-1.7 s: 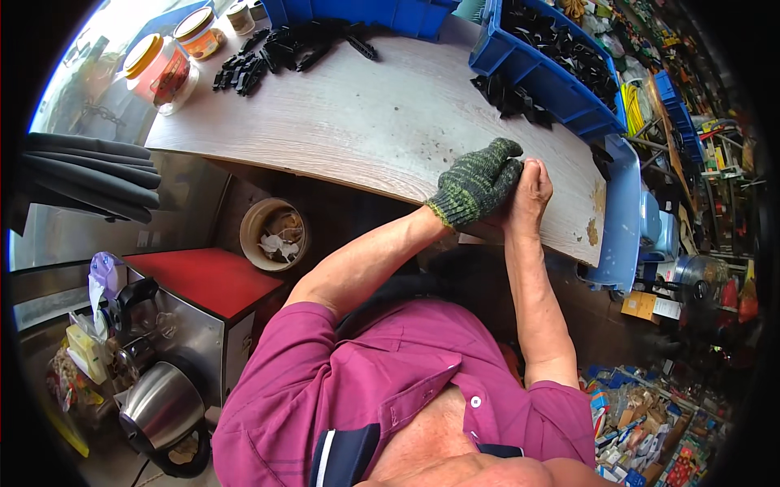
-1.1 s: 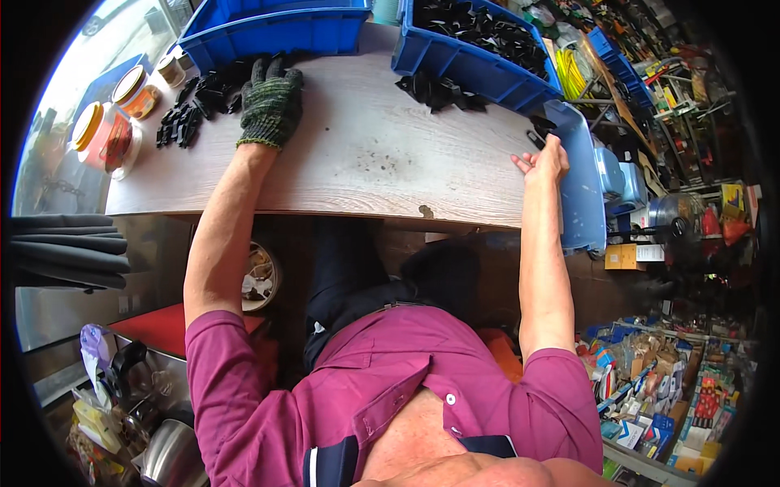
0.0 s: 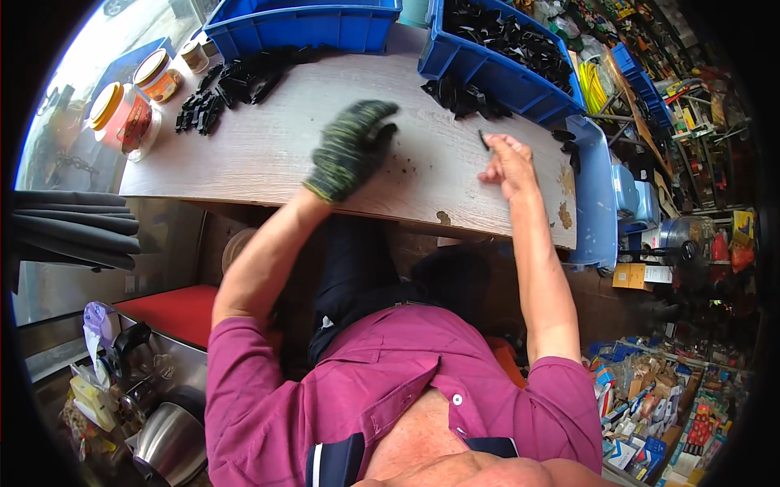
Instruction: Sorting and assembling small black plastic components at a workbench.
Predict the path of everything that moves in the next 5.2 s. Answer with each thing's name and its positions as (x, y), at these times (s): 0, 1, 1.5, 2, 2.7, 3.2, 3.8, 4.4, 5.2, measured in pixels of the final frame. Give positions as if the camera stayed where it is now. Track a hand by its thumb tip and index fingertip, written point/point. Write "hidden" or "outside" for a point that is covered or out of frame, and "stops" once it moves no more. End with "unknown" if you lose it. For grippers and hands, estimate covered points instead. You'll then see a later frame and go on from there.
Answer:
long black plastic clip body: hidden (378, 116) (457, 162) (504, 155) (545, 151) hidden hidden hidden hidden
small black plastic lever: (483, 140) (447, 152) (468, 150) (511, 152) (553, 157) hidden hidden hidden hidden
long black plastic clip body: hidden hidden hidden hidden (308, 85) (383, 119) (384, 121) (373, 124) (451, 167)
small black plastic lever: hidden hidden hidden hidden hidden (507, 115) (506, 124) (456, 157) (459, 156)
left hand: (392, 129)/(395, 109) (388, 116)/(376, 99) (438, 163)/(441, 151) (468, 161)/(465, 139) (298, 95)/(303, 88) (366, 135)/(385, 119) (374, 126)/(379, 109) (438, 163)/(452, 150) (435, 169)/(435, 155)
right hand: (486, 134)/(484, 140) (456, 141)/(453, 159) (483, 141)/(466, 157) (484, 148)/(478, 163) (565, 147)/(553, 155) (511, 116)/(515, 114) (509, 128)/(512, 126) (457, 151)/(447, 160) (476, 147)/(462, 162)

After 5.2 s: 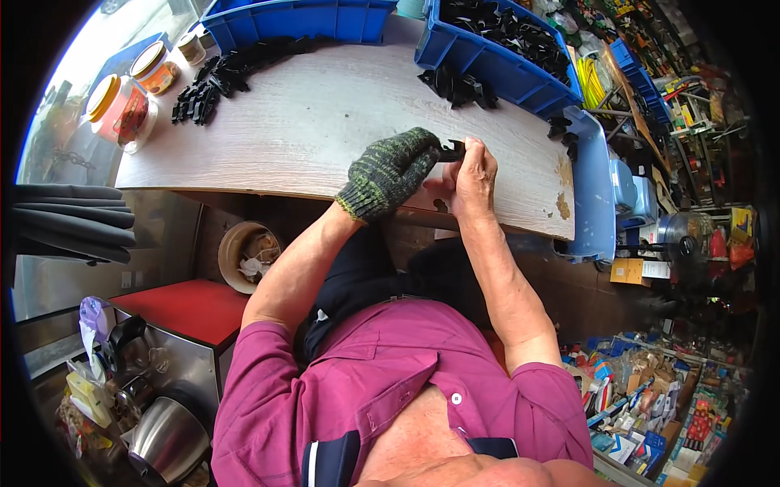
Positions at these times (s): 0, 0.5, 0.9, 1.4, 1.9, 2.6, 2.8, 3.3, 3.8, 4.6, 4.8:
long black plastic clip body: (447, 155) (455, 156) (450, 153) (470, 150) (565, 138) hidden hidden hidden hidden hidden hidden
small black plastic lever: (456, 145) (459, 151) (455, 152) (482, 149) (567, 143) hidden hidden hidden hidden hidden hidden
long black plastic clip body: hidden hidden hidden hidden hidden hidden hidden hidden (365, 81) (385, 94) (389, 97)
left hand: (431, 157)/(431, 143) (445, 152)/(446, 139) (441, 146)/(442, 131) (449, 161)/(449, 138) (459, 177)/(463, 154) (468, 184)/(466, 161) (459, 177)/(458, 153) (314, 56)/(310, 37) (352, 94)/(362, 87) (370, 115)/(382, 103) (372, 107)/(383, 94)
right hand: (473, 135)/(459, 151) (470, 144)/(462, 160) (468, 144)/(461, 163) (496, 140)/(488, 151) (555, 132)/(566, 131) (571, 131)/(570, 141) (549, 125)/(547, 132) (498, 102)/(500, 107) (490, 101)/(491, 105) (465, 102)/(469, 109) (466, 102)/(469, 109)

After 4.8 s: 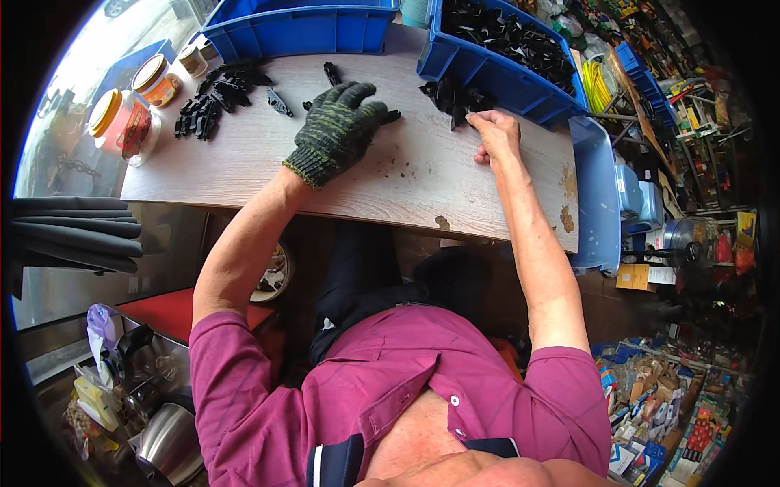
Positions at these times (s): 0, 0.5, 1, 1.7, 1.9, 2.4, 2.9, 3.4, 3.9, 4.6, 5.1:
long black plastic clip body: (308, 106) (308, 106) (308, 106) (308, 106) (311, 117) (459, 161) (449, 154) (465, 154) (585, 165) hidden hidden
long black plastic clip body: (388, 117) (373, 123) (373, 123) (373, 123) (373, 123) (373, 123) (373, 123) (433, 152) (387, 141) (401, 145) (409, 147)
small black plastic lever: (468, 113) (453, 148) (442, 147) (448, 149) (457, 147) (468, 144) (456, 146) (475, 148) (585, 160) hidden hidden
small black plastic lever: (457, 121) (457, 121) (457, 121) (457, 121) (457, 121) (457, 121) (457, 121) (457, 121) (457, 121) (457, 125) (468, 134)
left hand: (374, 122)/(385, 109) (438, 155)/(448, 135) (436, 150)/(437, 137) (419, 132)/(410, 118) (383, 125)/(375, 118) (438, 162)/(442, 147) (439, 150)/(442, 133) (424, 132)/(423, 120) (378, 147)/(377, 135) (401, 143)/(406, 123) (399, 145)/(394, 140)
right hand: (469, 114)/(472, 121) (447, 145)/(444, 152) (444, 140)/(439, 146) (454, 137)/(450, 152) (467, 132)/(462, 152) (485, 134)/(469, 154) (469, 138)/(462, 157) (488, 139)/(479, 156) (567, 144)/(559, 152) (454, 113)/(461, 119) (471, 124)/(474, 130)

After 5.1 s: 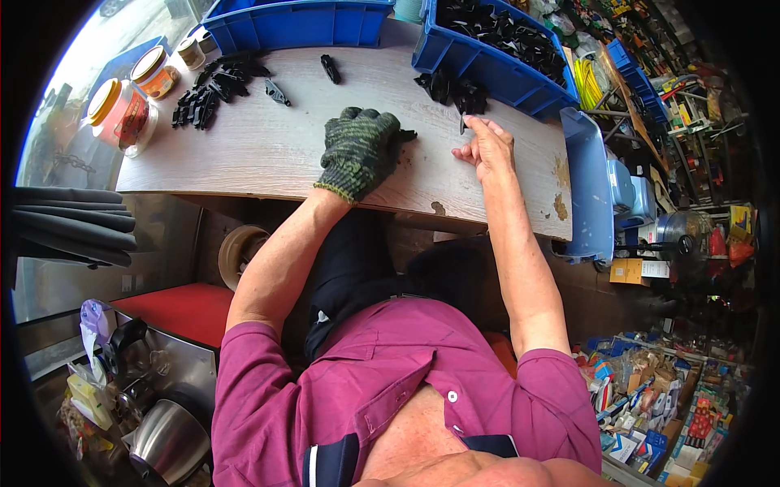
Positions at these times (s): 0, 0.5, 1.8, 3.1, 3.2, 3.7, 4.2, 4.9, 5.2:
long black plastic clip body: (405, 135) (385, 125) (443, 152) (445, 150) (445, 151) (541, 140) hidden hidden hidden
small black plastic lever: (462, 123) (436, 147) (449, 146) (454, 153) (455, 154) (548, 144) hidden hidden hidden
left hand: (394, 135)/(389, 130) (426, 152)/(424, 140) (428, 145)/(428, 134) (426, 142)/(431, 140) (426, 144)/(430, 141) (412, 105)/(418, 93) (423, 96)/(428, 93) (458, 128)/(459, 126) (443, 125)/(444, 122)
right hand: (465, 115)/(467, 121) (434, 135)/(436, 143) (463, 138)/(453, 153) (433, 158)/(439, 143) (432, 157)/(438, 143) (550, 143)/(547, 143) (534, 152)/(533, 156) (462, 129)/(457, 128) (458, 133)/(451, 139)

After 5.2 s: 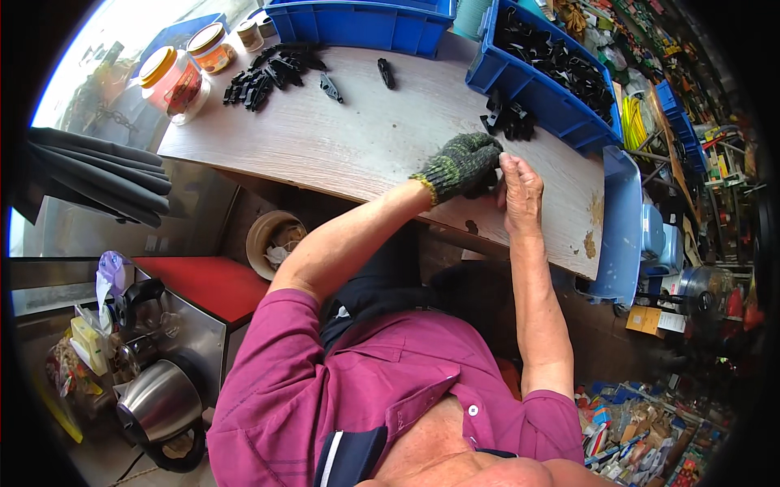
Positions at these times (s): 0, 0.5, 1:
long black plastic clip body: (386, 73) (434, 107) (503, 173)
small black plastic lever: (498, 168) (512, 168) (520, 169)
left hand: (489, 146)/(491, 143) (418, 102)/(423, 94) (488, 173)/(493, 162)
right hand: (503, 156)/(495, 161) (521, 157)/(514, 175) (536, 163)/(519, 174)

